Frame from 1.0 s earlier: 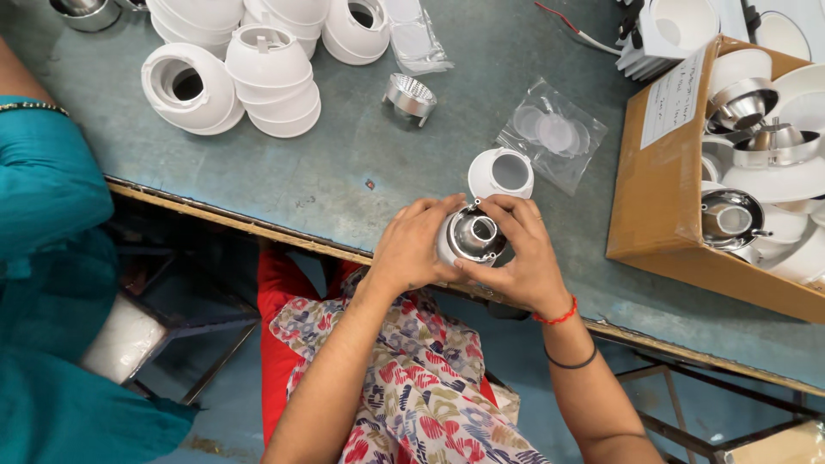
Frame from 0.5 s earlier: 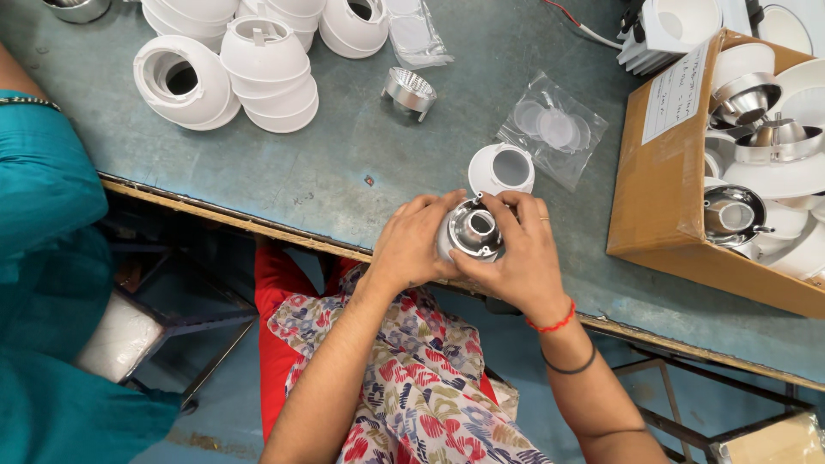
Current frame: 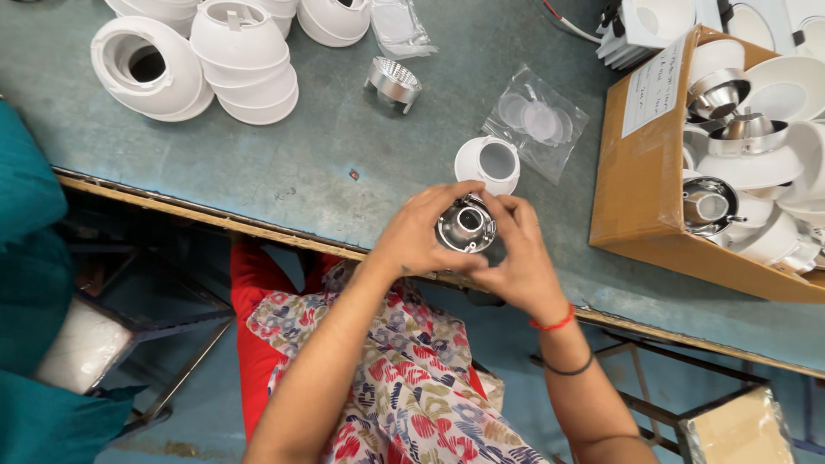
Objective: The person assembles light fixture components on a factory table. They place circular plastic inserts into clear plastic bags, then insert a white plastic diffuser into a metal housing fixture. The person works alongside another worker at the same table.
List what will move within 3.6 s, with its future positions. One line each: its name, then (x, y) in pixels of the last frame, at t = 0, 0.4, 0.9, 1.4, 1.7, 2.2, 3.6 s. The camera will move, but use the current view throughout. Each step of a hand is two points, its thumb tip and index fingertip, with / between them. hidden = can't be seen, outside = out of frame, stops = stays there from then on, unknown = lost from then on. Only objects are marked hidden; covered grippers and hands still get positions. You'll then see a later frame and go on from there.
white light housing with chrome reflector: (465, 226) (467, 229) (443, 227) (427, 233) (426, 240) outside hidden
left hand: (477, 263)/(475, 179) (477, 258)/(475, 185) (453, 262)/(448, 191) (423, 265)/(409, 172) (430, 286)/(418, 175) (406, 222)/(401, 185) (420, 235)/(416, 207)
right hand: (462, 270)/(483, 192) (655, 218)/(605, 113) (485, 189)/(473, 133) (406, 252)/(423, 223) (413, 255)/(424, 216) (764, 222)/outside (454, 186)/(498, 134)

